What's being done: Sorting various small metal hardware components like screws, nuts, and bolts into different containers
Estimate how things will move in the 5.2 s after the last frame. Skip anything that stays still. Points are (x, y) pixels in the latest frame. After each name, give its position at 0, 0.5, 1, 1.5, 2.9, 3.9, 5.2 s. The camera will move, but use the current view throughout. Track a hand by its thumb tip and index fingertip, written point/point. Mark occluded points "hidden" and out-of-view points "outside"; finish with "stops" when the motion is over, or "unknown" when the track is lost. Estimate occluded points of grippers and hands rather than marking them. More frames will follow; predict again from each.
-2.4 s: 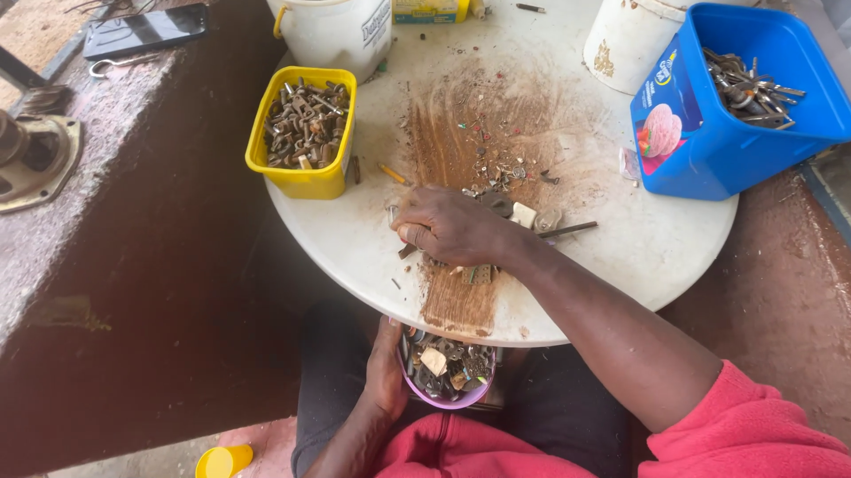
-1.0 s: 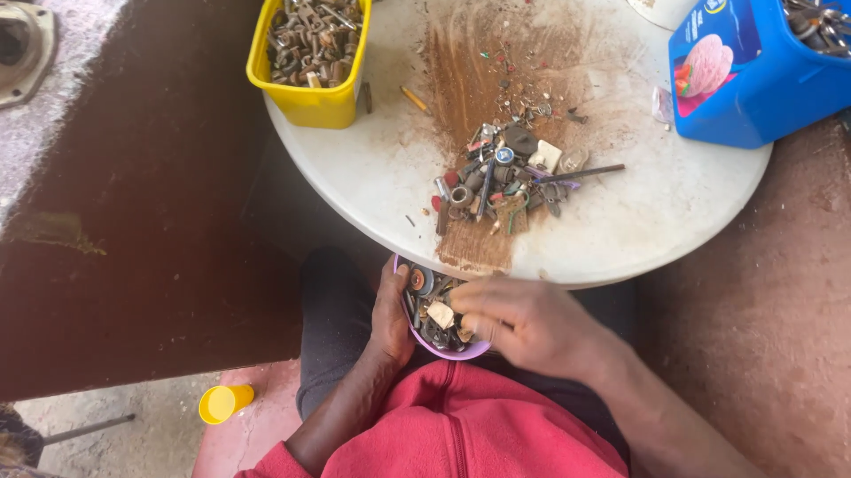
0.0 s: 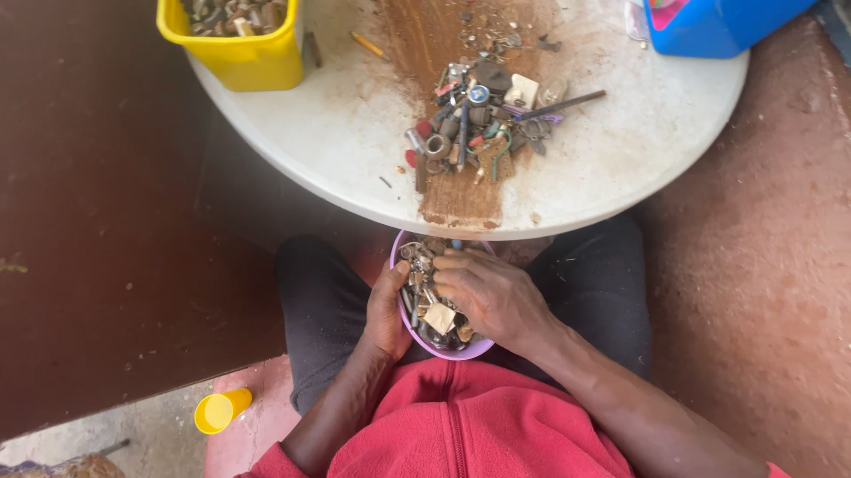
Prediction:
purple bowl of hardware: (444, 300) (447, 293) (442, 288) (441, 290) (452, 289) stops
long dark rod: (564, 105) (564, 105) (564, 105) (548, 105) (616, 72) stops
purple plastic strip: (537, 116) (537, 116) (537, 116) (537, 116) (507, 145) (483, 173) (434, 279)
left hand: (412, 264)/(418, 247) (410, 266)/(417, 251) (392, 266)/(412, 233) (390, 268)/(404, 235) stops
right hand: (442, 288)/(432, 276) (467, 273)/(449, 252) (551, 186)/(532, 171) (568, 116)/(554, 85) (527, 151)/(510, 125) (484, 208)/(465, 182) (533, 82)/(502, 53)

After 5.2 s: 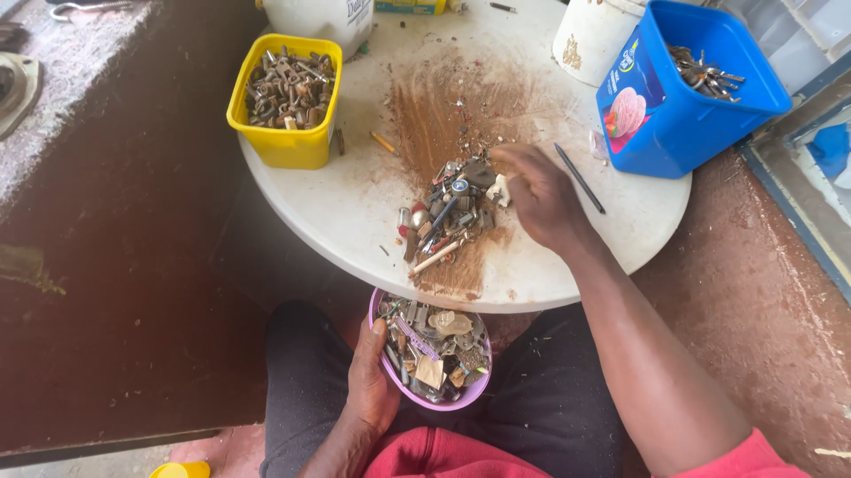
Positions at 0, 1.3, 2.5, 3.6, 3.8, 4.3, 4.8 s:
white square block: (500, 190) (503, 237) (497, 251) (443, 352) (447, 362) (446, 364) (449, 372)
dark grey disc: (480, 174) (518, 205) (483, 221) (483, 221) (483, 221) (483, 251) (426, 351)
right hand: (510, 180)/(487, 156) (525, 191)/(510, 179) (502, 235)/(509, 205) (422, 376)/(432, 368) (464, 312)/(470, 297) (479, 287)/(489, 258) (412, 367)/(418, 353)

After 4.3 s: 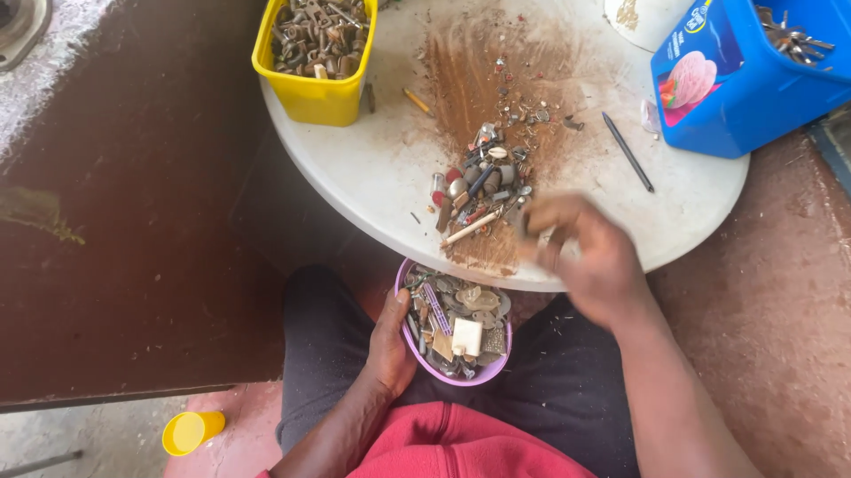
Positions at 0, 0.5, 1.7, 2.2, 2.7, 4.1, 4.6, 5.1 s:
long dark rod: (628, 151) (628, 151) (628, 151) (628, 151) (628, 151) (599, 161) stops
dark grey disc: (525, 223) (457, 326) (456, 327) (449, 322) (453, 323) stops
right hand: (515, 261)/(529, 231) (439, 340)/(446, 326) (496, 148)/(500, 154) (667, 172)/(671, 154) (683, 170)/(680, 152) (617, 186)/(611, 184) (616, 173)/(614, 165) (631, 168)/(619, 166)

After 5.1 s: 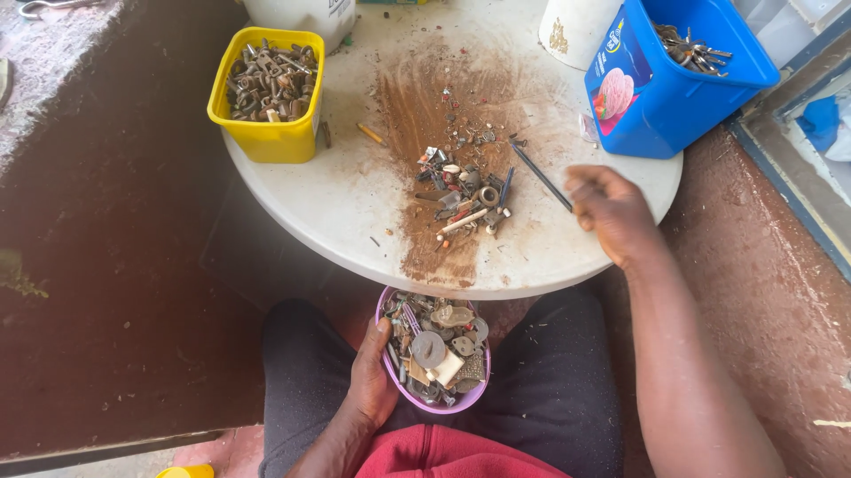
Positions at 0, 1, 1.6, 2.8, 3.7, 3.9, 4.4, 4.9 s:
purple bowl of hardware: (433, 349) (433, 360) (438, 356) (433, 355) (431, 349) (428, 348) (426, 363) (431, 371)
dark grey disc: (428, 349) (432, 360) (433, 360) (429, 358) (426, 354) (423, 352) (427, 367) (428, 363)
purple plastic strip: (411, 320) hidden hidden hidden (415, 331) (411, 330) (416, 341) (414, 337)
dark blue pen: (505, 187) (505, 187) (505, 187) (433, 330) (434, 317) (431, 317) hidden hidden
short metal pipe fitting: (488, 197) (488, 197) (488, 197) (467, 341) hidden hidden hidden hidden
right hand: (574, 180)/(566, 178) (411, 337)/(407, 323) (480, 253)/(474, 232) (468, 351)/(448, 333) (543, 188)/(539, 171) (545, 186)/(535, 168) (418, 393)/(416, 324) (394, 378)/(405, 303)

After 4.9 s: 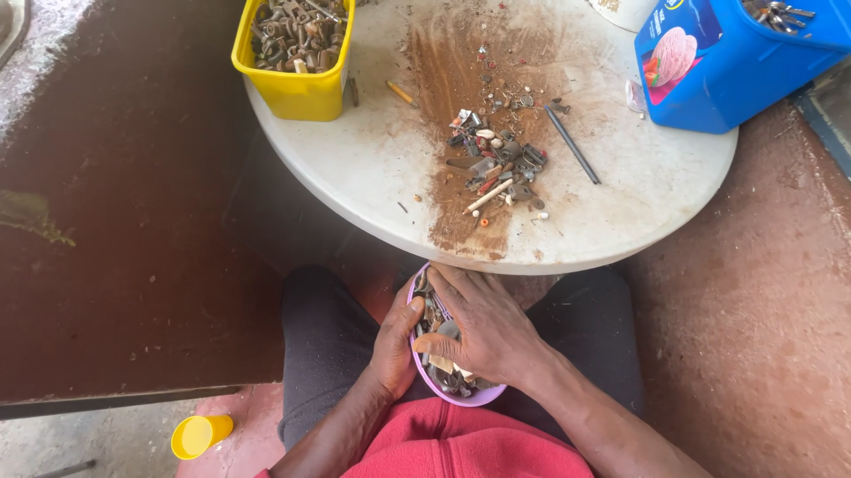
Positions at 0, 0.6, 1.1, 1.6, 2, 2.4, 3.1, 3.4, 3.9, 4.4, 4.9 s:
purple bowl of hardware: (452, 340) (448, 329) (443, 320) (450, 321) (448, 318) (448, 320) (450, 322) (446, 321) stops
long dark rod: (572, 145) (572, 145) (572, 145) (572, 145) (572, 145) (572, 145) (574, 126) (568, 121) (560, 144) (542, 158) (539, 158)
white square block: hidden (464, 354) (458, 344) (461, 341) stops
dark grey disc: (449, 332) (444, 329) (439, 321) stops
purple plastic strip: (436, 304) (433, 300) (426, 292) (426, 294) (424, 291) stops
small white piece: hidden hidden hidden (560, 251) (586, 193) hidden hidden hidden hidden hidden hidden
left hand: (420, 301)/(432, 267) (409, 297)/(422, 272) (408, 287)/(416, 265) (401, 290)/(417, 271) stops
right hand: (415, 344)/(429, 270) (463, 331)/(446, 292) (459, 321)/(440, 312) (535, 244)/(533, 234) (560, 186)/(555, 164) (553, 159)/(540, 141) (589, 143)/(583, 132) (572, 144)/(575, 130) (582, 165)/(568, 156) (555, 181)/(547, 166) (559, 178)/(553, 162)

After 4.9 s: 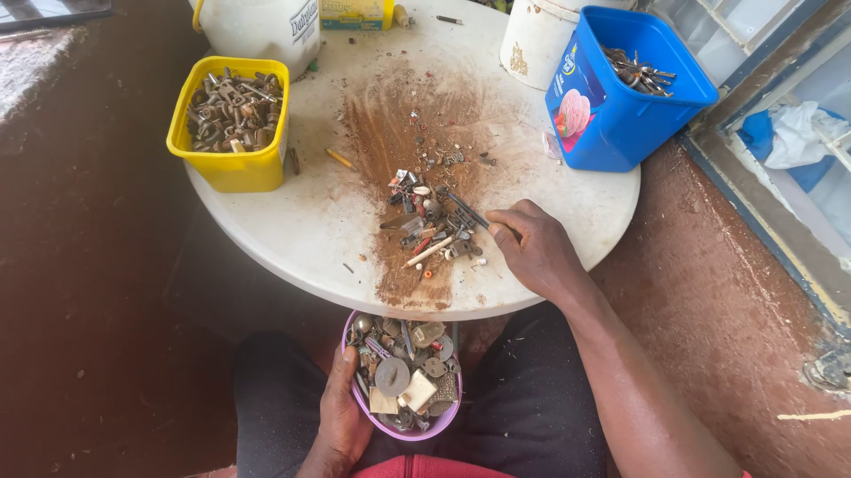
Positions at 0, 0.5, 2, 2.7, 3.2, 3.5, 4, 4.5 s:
purple bowl of hardware: (402, 374) (399, 372) (411, 370) (393, 368) (390, 367) (392, 368) (387, 369) (377, 366)
long dark rod: (472, 214) (487, 229) stops
blue ice cream tub: (625, 90) (625, 90) (600, 96) (521, 87) stops
metal-framed window pane: (782, 179) (782, 179) (782, 179) (782, 179) (804, 108) (780, 95) (728, 122) (724, 375)
white square block: (418, 392) (415, 388) (425, 380) (408, 381) (405, 379) (407, 378) (404, 386) (397, 382)
dark grey disc: (392, 377) (390, 373) (401, 367) (383, 370) (380, 367) (381, 365) (378, 373) (371, 370)
purple plastic strip: (378, 348) (375, 346) (387, 340) (367, 343) (365, 340) (366, 339) (362, 346) (354, 343)
small white piece: hidden (583, 205) hidden hidden hidden hidden hidden (490, 427)
left hand: (351, 350)/(370, 326) (347, 349)/(367, 321) (361, 342)/(376, 319) (342, 342)/(357, 317) (339, 339)/(358, 310) (339, 339)/(356, 311) (334, 349)/(353, 325) (327, 349)/(339, 319)
right hand: (493, 229)/(487, 214) (578, 203)/(570, 194) (666, 108)/(664, 86) (692, 81)/(682, 73) (721, 96)/(717, 109) (667, 100)/(652, 105) (572, 155)/(569, 152) (486, 434)/(475, 377)

